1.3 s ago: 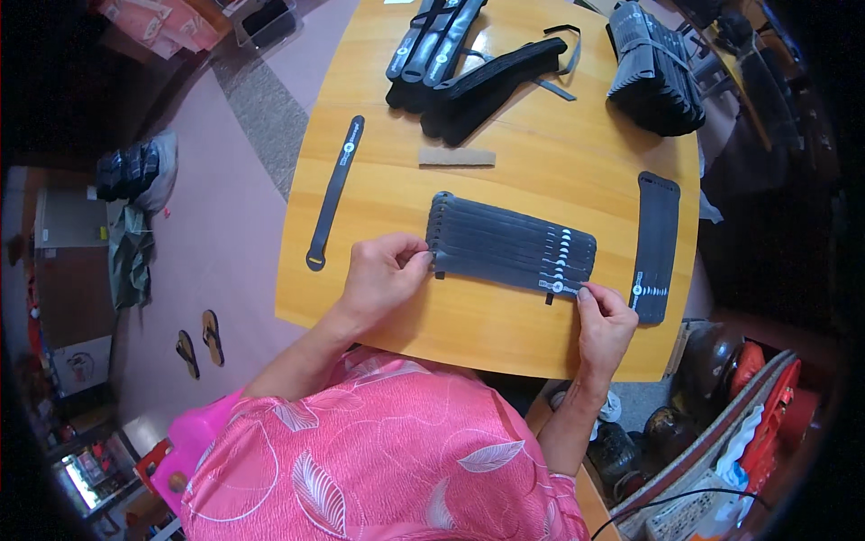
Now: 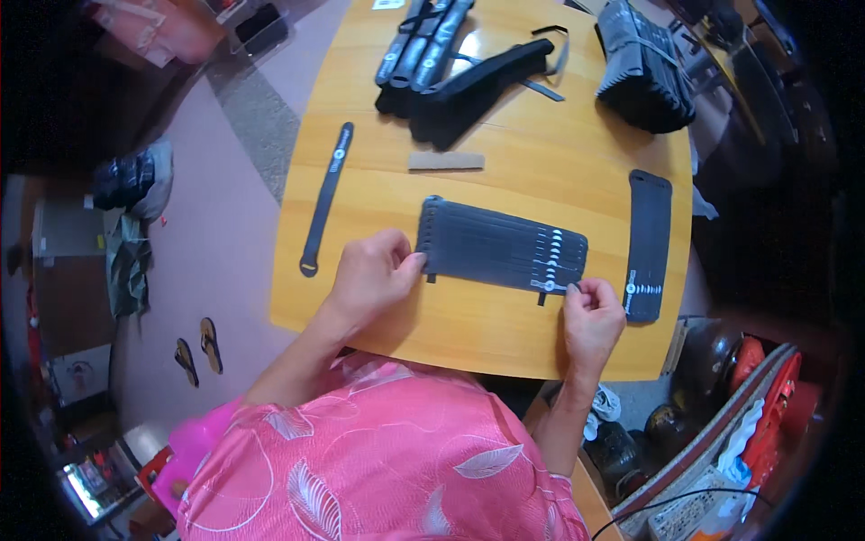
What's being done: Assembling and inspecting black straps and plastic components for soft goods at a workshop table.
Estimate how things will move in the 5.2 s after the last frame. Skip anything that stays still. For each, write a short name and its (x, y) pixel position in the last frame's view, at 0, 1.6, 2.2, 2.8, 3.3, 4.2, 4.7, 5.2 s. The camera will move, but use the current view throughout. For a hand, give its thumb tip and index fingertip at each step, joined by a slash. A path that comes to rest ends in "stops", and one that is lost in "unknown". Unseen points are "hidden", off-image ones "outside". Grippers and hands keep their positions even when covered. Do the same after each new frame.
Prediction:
black strap with white logo: (326, 197) (337, 192) (394, 332) (465, 329) (490, 297) (498, 281) (493, 279) (490, 276)
left hand: (416, 257)/(402, 257) (354, 156)/(339, 145) (425, 349)/(428, 342) (388, 326)/(396, 316) (405, 291)/(415, 283) (414, 266)/(405, 246) stops
right hand: (572, 290)/(579, 289) (543, 341)/(568, 311) (461, 348)/(458, 340) (553, 352)/(556, 342) (576, 311)/(575, 303) (575, 294)/(577, 290) stops

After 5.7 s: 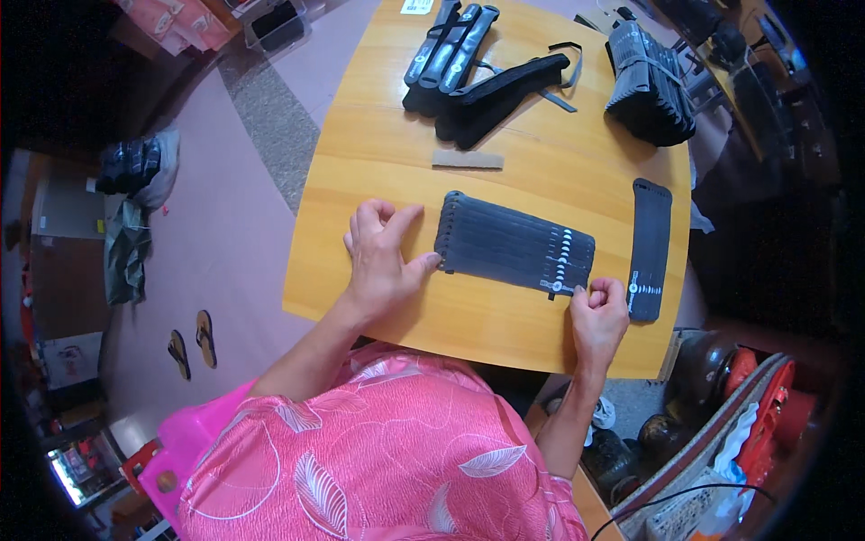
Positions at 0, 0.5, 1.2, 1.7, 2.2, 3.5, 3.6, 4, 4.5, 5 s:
sheet of overlapping black straps: (515, 245) (515, 245) (515, 245) (515, 245) (514, 237) (478, 340) (482, 357) (552, 333) (664, 242) (652, 237)
left hand: (428, 261)/(417, 215) (503, 251)/(502, 195) (505, 263)/(517, 216) (458, 466)/(492, 453) (212, 321)/(213, 333) (444, 305)/(473, 271) (457, 326)/(483, 299) (455, 282)/(485, 233) (458, 262)/(467, 239) (459, 263)/(470, 241)
right hand: (582, 292)/(597, 289) (518, 243)/(531, 211) (535, 254)/(571, 221) (561, 251)/(584, 225) (594, 227)/(606, 240) (582, 392)/(517, 317) (544, 422)/(478, 319) (538, 412)/(563, 295) (639, 270)/(689, 251) (629, 262)/(676, 245)

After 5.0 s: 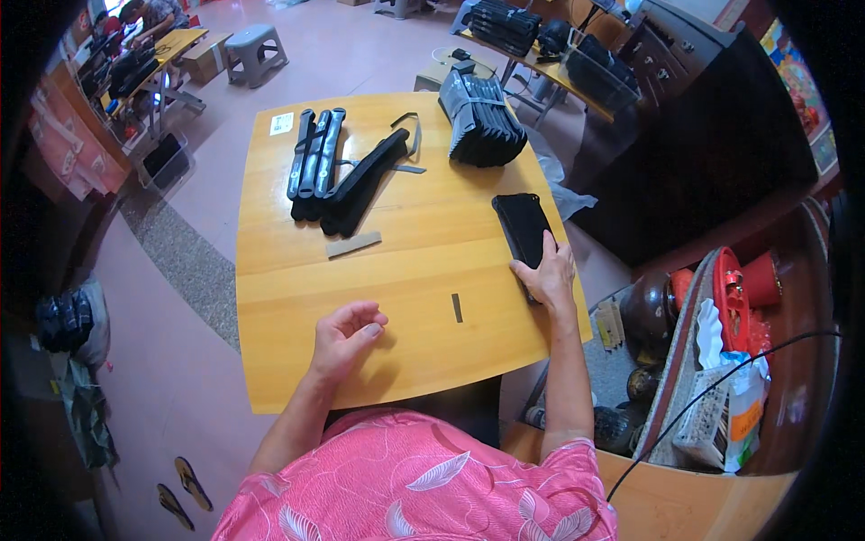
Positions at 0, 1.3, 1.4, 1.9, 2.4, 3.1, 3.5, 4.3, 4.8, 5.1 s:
stack of black straps: (362, 176) (371, 168) (372, 166) (354, 150) (315, 119) (291, 147) (292, 180) (360, 192) (307, 308) (351, 360)
thin stack of black straps: hidden hidden hidden (365, 184) (360, 167) (360, 178) (363, 170) (365, 178) stops
left hand: (375, 328)/(376, 308) (358, 189)/(357, 177) (359, 185)/(358, 176) (346, 168)/(341, 169) (307, 127)/(314, 133) (272, 178)/(291, 171) (293, 224)/(290, 205) (358, 187)/(352, 180) (313, 285)/(319, 272) (364, 354)/(370, 342)
right hand: (517, 267)/(551, 232) (393, 251)/(402, 214) (385, 229)/(400, 194) (359, 214)/(375, 167) (362, 210)/(372, 170) (380, 179)/(383, 165) (344, 207)/(370, 192) (375, 258)/(372, 229) (375, 279)/(375, 266) (382, 321)/(371, 303)

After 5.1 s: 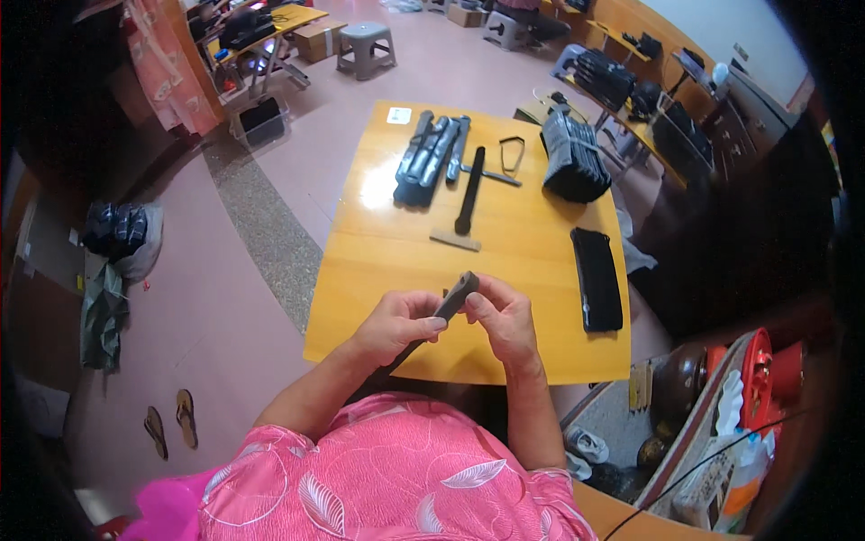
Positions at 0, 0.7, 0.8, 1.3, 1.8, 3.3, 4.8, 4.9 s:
stack of black straps: (430, 325) (423, 302) (424, 304) (445, 373) (410, 353) (370, 333) (446, 355) (446, 355)
brown cardboard strip: (456, 241) (456, 241) (456, 241) (456, 241) (456, 241) (407, 237) stops
left hand: (443, 323)/(449, 315) (405, 267)/(418, 272) (398, 271)/(412, 277) (452, 377)/(469, 351) (423, 353)/(433, 352) (389, 319)/(400, 310) (454, 351)/(459, 368) (455, 351)/(458, 367)
right hand: (468, 298)/(461, 282) (449, 374)/(461, 336) (457, 366)/(462, 339) (469, 379)/(467, 363) (479, 257)/(483, 250) (454, 221)/(464, 208) (464, 362)/(462, 370) (464, 362)/(462, 370)

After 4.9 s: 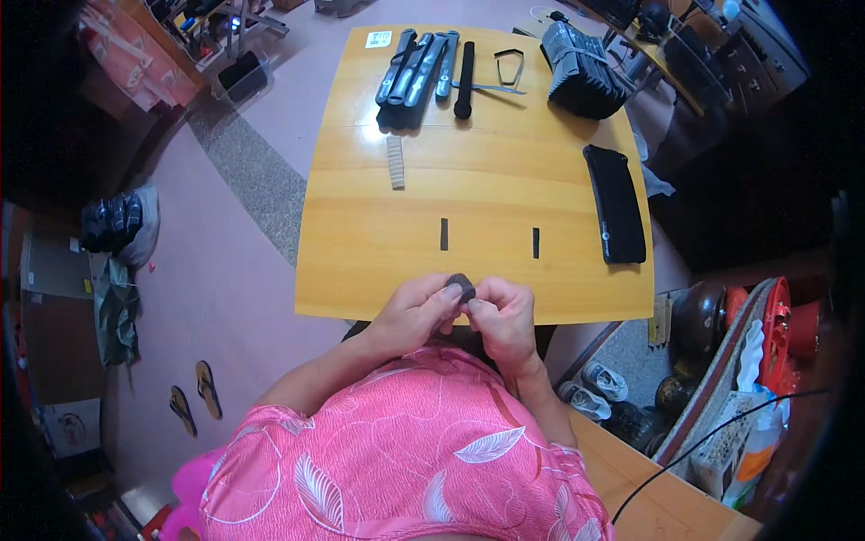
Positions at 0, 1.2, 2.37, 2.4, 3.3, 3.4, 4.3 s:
stack of black straps: (447, 296) (288, 231) (434, 299) (435, 299) (432, 309) (433, 307) (332, 225)
single black strap: hidden (576, 191) (544, 168) stops
left hand: (457, 291)/(463, 310) (239, 184)/(255, 183) (451, 311)/(456, 299) (452, 311)/(457, 299) (470, 312)/(471, 294) (474, 309)/(474, 292) (297, 164)/(314, 166)
right hand: (469, 303)/(467, 313) (618, 241)/(600, 248) (463, 304)/(464, 296) (464, 305)/(465, 297) (481, 302)/(479, 307) (483, 299)/(482, 307) (503, 320)/(514, 342)

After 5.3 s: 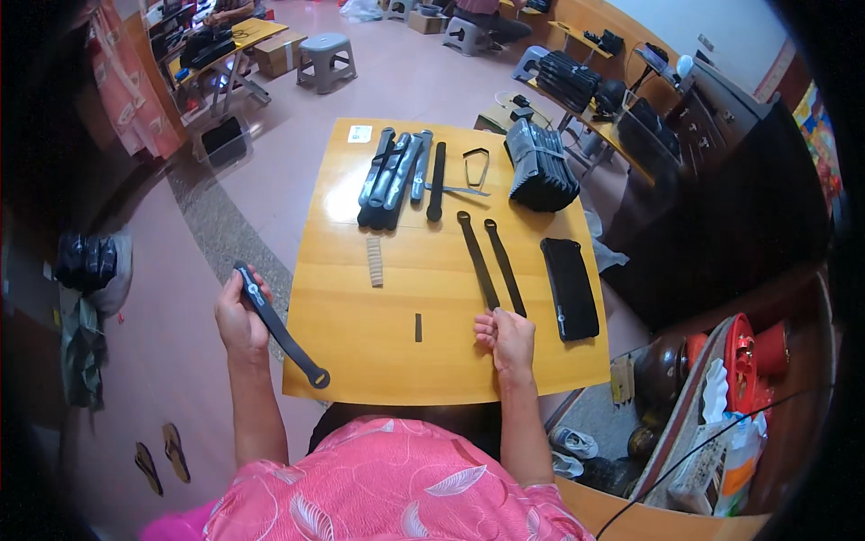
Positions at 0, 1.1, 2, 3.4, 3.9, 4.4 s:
stack of black straps: (277, 329) (378, 374) (403, 357) (405, 359) (403, 358) (389, 368)
left hand: (236, 273)/(248, 270) (387, 335)/(399, 334) (418, 366)/(421, 351) (421, 374)/(422, 355) (420, 375)/(419, 352) (419, 372)/(416, 349)
right hand: (499, 308)/(487, 315) (479, 282)/(481, 281) (424, 360)/(425, 350) (428, 366)/(425, 351) (428, 362)/(424, 349) (428, 357)/(420, 357)

